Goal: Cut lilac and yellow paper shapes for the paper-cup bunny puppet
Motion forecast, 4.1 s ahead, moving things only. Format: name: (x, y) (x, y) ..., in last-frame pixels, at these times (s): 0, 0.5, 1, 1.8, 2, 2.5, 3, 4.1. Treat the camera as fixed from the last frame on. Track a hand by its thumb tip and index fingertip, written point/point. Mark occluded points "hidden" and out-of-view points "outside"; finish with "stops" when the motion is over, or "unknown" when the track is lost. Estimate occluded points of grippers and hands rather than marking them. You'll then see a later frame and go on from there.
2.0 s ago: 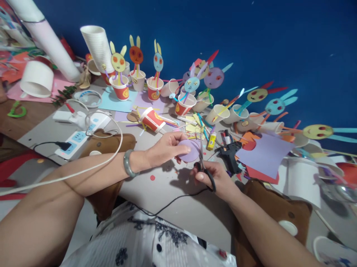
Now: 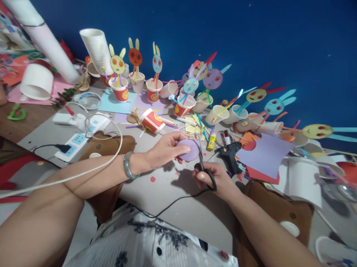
left hand: (194, 148)/(186, 146) (194, 149)/(185, 146) (197, 149)/(192, 149) (194, 150)/(189, 154) (194, 150)/(190, 154) (194, 150)/(188, 154) (194, 154)/(192, 156) (193, 152)/(186, 157)
right hand: (194, 173)/(197, 180) (194, 173)/(200, 179) (191, 174)/(201, 179) (189, 177)/(196, 178) (190, 177)/(197, 179) (192, 175)/(200, 180) (190, 179)/(199, 179) (191, 179)/(202, 180)

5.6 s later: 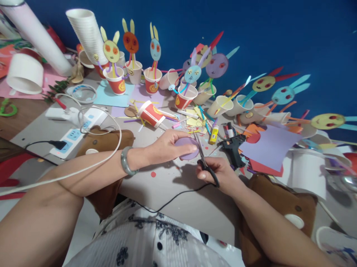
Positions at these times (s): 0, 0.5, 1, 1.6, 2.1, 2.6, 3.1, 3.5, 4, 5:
lilac paper circle: (187, 148) (187, 150) (187, 149) (186, 150) (186, 150) (185, 150) (185, 145) (186, 144) (186, 143) (185, 140)

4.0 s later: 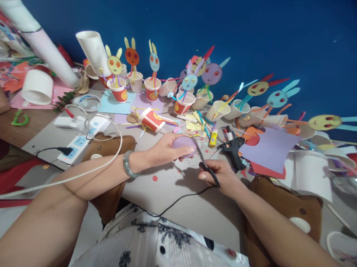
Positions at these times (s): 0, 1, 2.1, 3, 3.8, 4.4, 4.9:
black-handled scissors: (204, 163) (204, 162) (229, 152) (230, 165) (204, 161) (213, 202) (208, 200)
lilac paper circle: (184, 147) (183, 144) (198, 156) (195, 146) (180, 108) (163, 170) (156, 172)
left hand: (197, 150)/(190, 155) (194, 147)/(190, 153) (198, 160)/(191, 160) (193, 148)/(187, 149) (176, 110)/(172, 110) (162, 167)/(162, 165) (153, 169)/(158, 162)
right hand: (196, 174)/(207, 178) (195, 173)/(209, 179) (200, 163)/(206, 169) (208, 167)/(208, 170) (201, 166)/(206, 163) (224, 212)/(224, 204) (220, 210)/(219, 200)

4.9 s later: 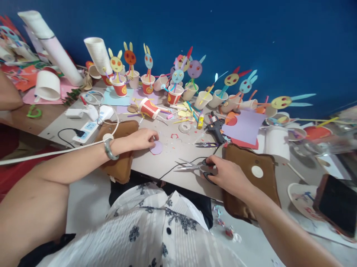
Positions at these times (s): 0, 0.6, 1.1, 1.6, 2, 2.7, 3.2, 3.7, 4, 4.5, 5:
black-handled scissors: (199, 167) (200, 127) (197, 112) (204, 113) (213, 114) (208, 121) (198, 126) (192, 127) stops
yellow paper sheet: (184, 108) (184, 108) (184, 108) (187, 107) (190, 105) (183, 108) (183, 96) (190, 98) (193, 103) stops
left hand: (154, 144)/(157, 141) (171, 126)/(173, 124) (176, 121)/(178, 122) (182, 122)/(184, 124) (194, 125)/(197, 122) (186, 117)/(184, 119) (180, 107)/(178, 109) (186, 108)/(181, 110) (188, 112)/(181, 115) (190, 114)/(182, 117) (191, 113)/(182, 117)
right hand: (208, 172)/(207, 165) (197, 122)/(199, 120) (195, 111)/(197, 110) unknown

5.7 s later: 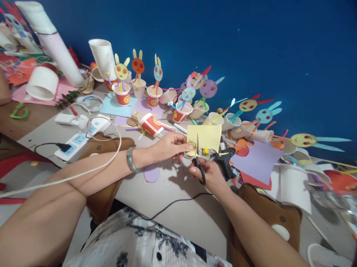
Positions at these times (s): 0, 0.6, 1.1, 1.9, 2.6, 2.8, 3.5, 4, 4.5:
yellow paper sheet: (204, 137) (204, 140) (208, 144) (207, 145) (208, 147) (209, 148) (209, 151) stops

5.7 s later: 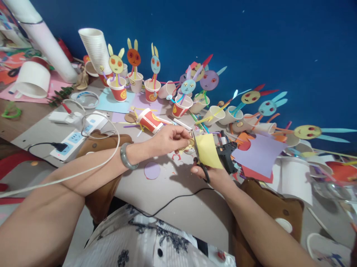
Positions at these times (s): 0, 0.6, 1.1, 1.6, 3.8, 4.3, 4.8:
black-handled scissors: (199, 159) (199, 159) (199, 160) (198, 160) hidden hidden (304, 161)
yellow paper sheet: (208, 151) (208, 151) (207, 152) (207, 150) (206, 144) stops
left hand: (192, 145)/(189, 142) (190, 144)/(187, 143) (189, 144)/(187, 143) (188, 144)/(186, 142) (187, 139)/(185, 138) (186, 139)/(185, 138) (185, 143)/(187, 137)

